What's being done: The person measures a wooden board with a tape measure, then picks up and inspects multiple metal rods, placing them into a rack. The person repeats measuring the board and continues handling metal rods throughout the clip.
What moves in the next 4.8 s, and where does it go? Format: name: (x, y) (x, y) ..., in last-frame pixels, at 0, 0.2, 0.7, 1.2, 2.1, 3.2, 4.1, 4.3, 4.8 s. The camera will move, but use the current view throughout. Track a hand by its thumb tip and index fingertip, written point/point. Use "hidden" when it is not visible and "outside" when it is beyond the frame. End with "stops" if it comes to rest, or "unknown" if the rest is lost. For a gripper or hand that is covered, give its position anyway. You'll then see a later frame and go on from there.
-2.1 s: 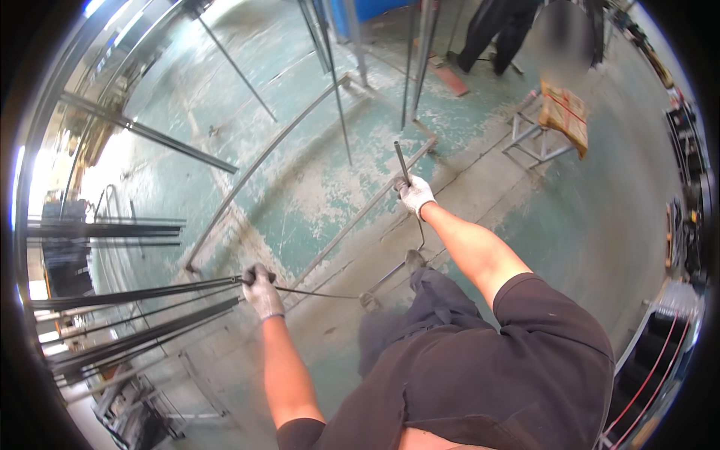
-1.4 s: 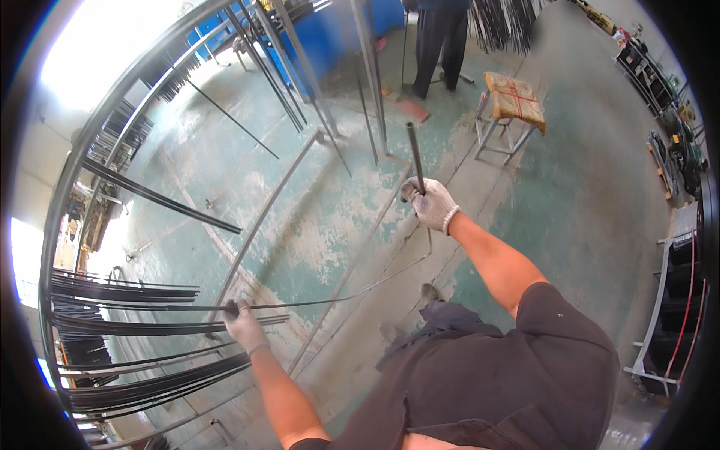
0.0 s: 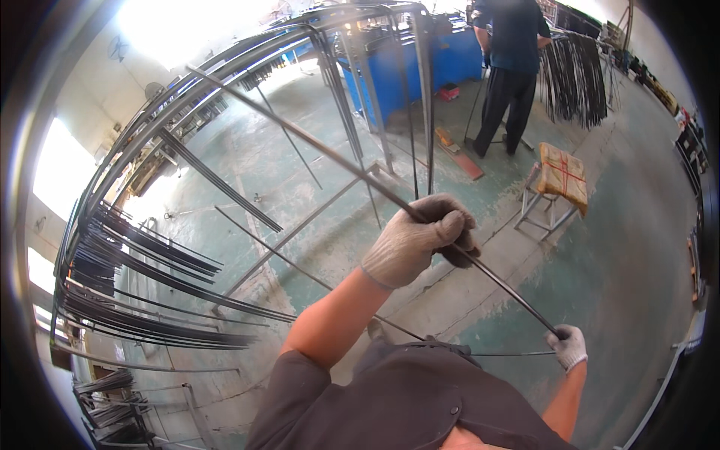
U-shaped dark metal rod: (512, 354) (507, 338) (517, 241) (353, 79) hidden (291, 111) hidden hidden hidden
bundle of bent dark metal rods: (186, 285) (186, 285) (186, 285) (186, 285) (151, 256) (156, 278) (227, 180) (231, 192) (223, 200)
left hand: (460, 211)/(466, 221) (407, 130)/(425, 146) (287, 100)/(308, 99) (132, 247)/(120, 250) (133, 228)/(134, 227) (189, 264)/(188, 265) (254, 218)/(249, 209) (258, 220)/(253, 209) (251, 227)/(248, 219)
right hand: (549, 337)/(551, 336) (573, 327)/(572, 327) (616, 147)/(599, 152) outside unknown

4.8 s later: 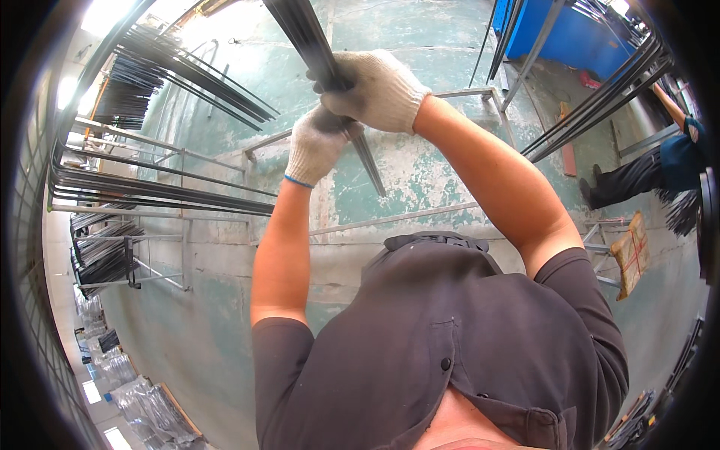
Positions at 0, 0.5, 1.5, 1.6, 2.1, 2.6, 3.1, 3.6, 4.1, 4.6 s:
bundle of bent dark metal rods: (326, 70) (316, 47) (312, 23) (319, 21) (384, 144) stops
U-shaped dark metal rod: hidden hidden (274, 51) (259, 55) (229, 67) (235, 74) (245, 108) (402, 340) (463, 372) (449, 369)
left hand: (354, 124)/(354, 110) (343, 125)/(345, 112) (301, 93)/(321, 94) (280, 94)/(310, 95) (250, 77)/(267, 80) (269, 108)/(275, 107) (295, 152)/(301, 133) (353, 246)/(353, 232) (368, 302)/(362, 293) (356, 338)/(350, 333)
right hand: (330, 95)/(320, 79) (320, 90)/(317, 75) (307, 66)/(313, 50) (318, 62)/(324, 48) (191, 19)/(222, 3) outside (205, 147)/(215, 163) (419, 435)/(410, 417) (565, 387)/(559, 372) (542, 328)/(536, 323)

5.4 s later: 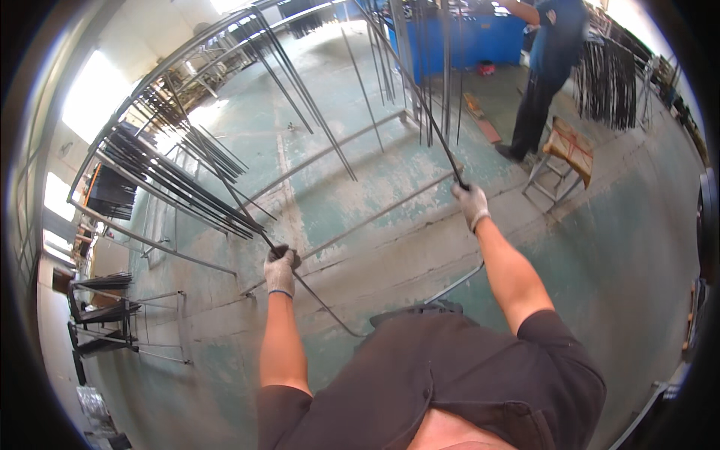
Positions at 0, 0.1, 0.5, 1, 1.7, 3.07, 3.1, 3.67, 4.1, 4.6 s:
U-shaped dark metal rod: (433, 299) (342, 316) (423, 273) (394, 272) (397, 278) (390, 281) (388, 281) (379, 271) (383, 249) (393, 216)
left hand: (288, 249)/(285, 245) (286, 242)/(283, 238) (270, 225)/(271, 221) (300, 265)/(301, 263) (287, 267)/(283, 263) (292, 261)/(288, 258) (293, 262)/(288, 258) (300, 271)/(296, 266) (299, 268)/(295, 264) (286, 252)/(291, 255)
right hand: (453, 186)/(457, 188) (453, 172)/(458, 176) (460, 151)/(460, 153) (459, 203)/(456, 207) (464, 211)/(466, 206) (468, 206)/(469, 202) (467, 207)/(469, 202) (470, 211)/(473, 205) (474, 214)/(477, 205) (466, 203)/(464, 202)

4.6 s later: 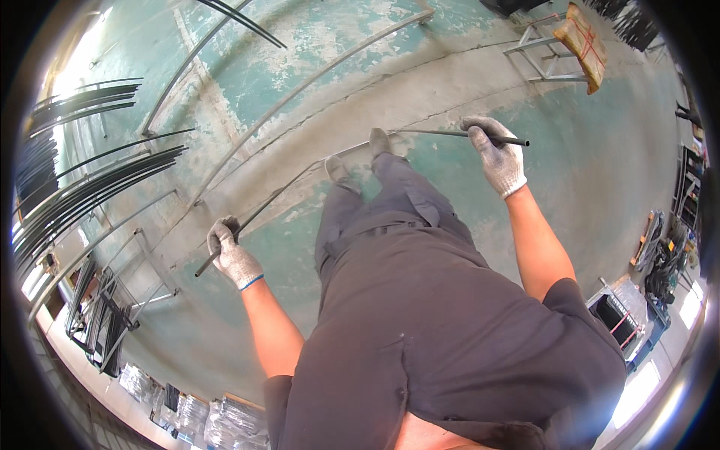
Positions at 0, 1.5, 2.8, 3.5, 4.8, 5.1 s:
U-shaped dark metal rod: (356, 147) (334, 143) (329, 101) (334, 99) (329, 155) (490, 186)
left hand: (219, 225)/(226, 222) (215, 170)/(218, 174) (241, 199)/(237, 196) (241, 197)/(238, 195) (206, 152)/(208, 151) (242, 136)/(242, 134)
right hand: (472, 131)/(467, 124) (459, 92)/(452, 96) (432, 135)/(440, 118) (427, 139)/(435, 124) (407, 99)/(417, 89) (335, 102)/(349, 78)

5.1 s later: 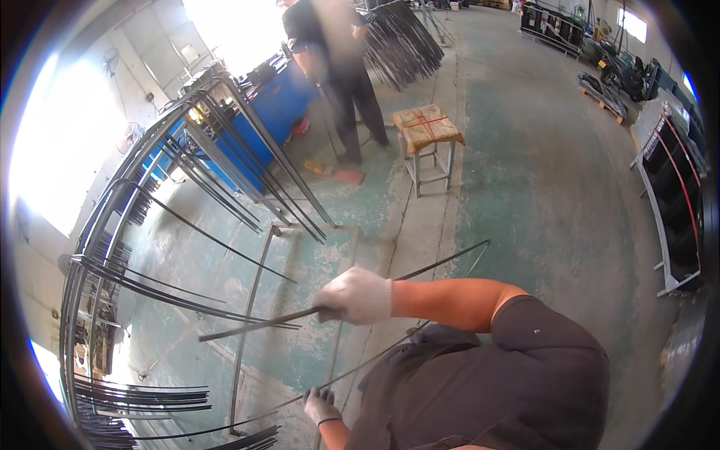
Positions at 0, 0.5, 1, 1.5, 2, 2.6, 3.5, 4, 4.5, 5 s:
U-shaped dark metal rod: (459, 281) (270, 357) (284, 364) (452, 300) (468, 279) (458, 281) (369, 291) (236, 342) (94, 389) (62, 325)
left hand: (313, 386)/(313, 386) (364, 333)/(365, 327) (354, 333)/(358, 329) (292, 351)/(306, 348) (267, 346)/(279, 341) (195, 335)/(208, 321) (208, 283)/(205, 267) (254, 359)/(248, 345) (72, 347)/(82, 344) (56, 300)/(59, 299)
right hand: (326, 320)/(323, 308) (291, 368)/(290, 355) (304, 375)/(293, 359) (380, 348)/(370, 335) (411, 314)/(409, 308) (494, 217)/(489, 224) (340, 231)/(331, 236) (149, 332)/(128, 314) (295, 313)/(291, 310) (347, 276)/(349, 278)

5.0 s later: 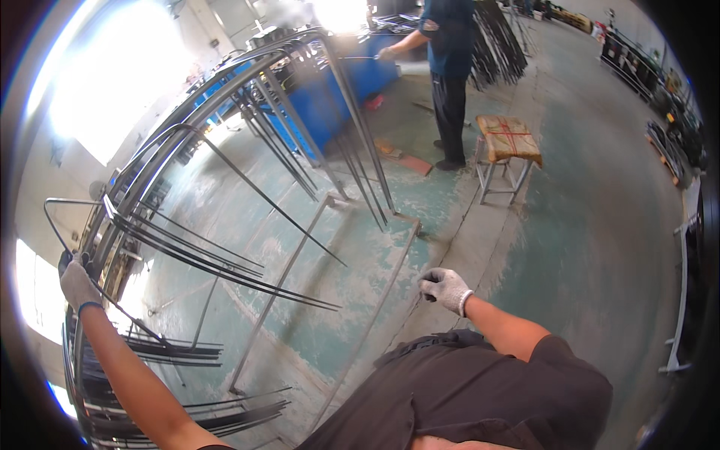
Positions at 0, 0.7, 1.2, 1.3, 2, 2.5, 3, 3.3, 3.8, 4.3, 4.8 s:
U-shaped dark metal rod: (79, 270) (206, 296) (206, 296) (206, 296) hidden hidden hidden hidden hidden hidden hidden
left hand: (74, 252)/(78, 250) (344, 279)/(344, 271) (488, 270)/(484, 272) (501, 256)/(497, 258) (572, 154)/(568, 156) (554, 129)/(552, 132) (551, 80)/(549, 82) (548, 79)/(547, 82) (549, 60)/(548, 62) (541, 44)/(540, 46) (547, 39)/(546, 41)
right hand: (421, 284)/(421, 285) (474, 286)/(473, 285) (558, 229)/(555, 229) (577, 211)/(574, 212) (595, 258)/(593, 267) (614, 137)/(615, 140) (602, 139)/(603, 145) (595, 121)/(597, 127) (577, 60)/(578, 63) (584, 83)/(586, 87) (562, 38)/(562, 39)

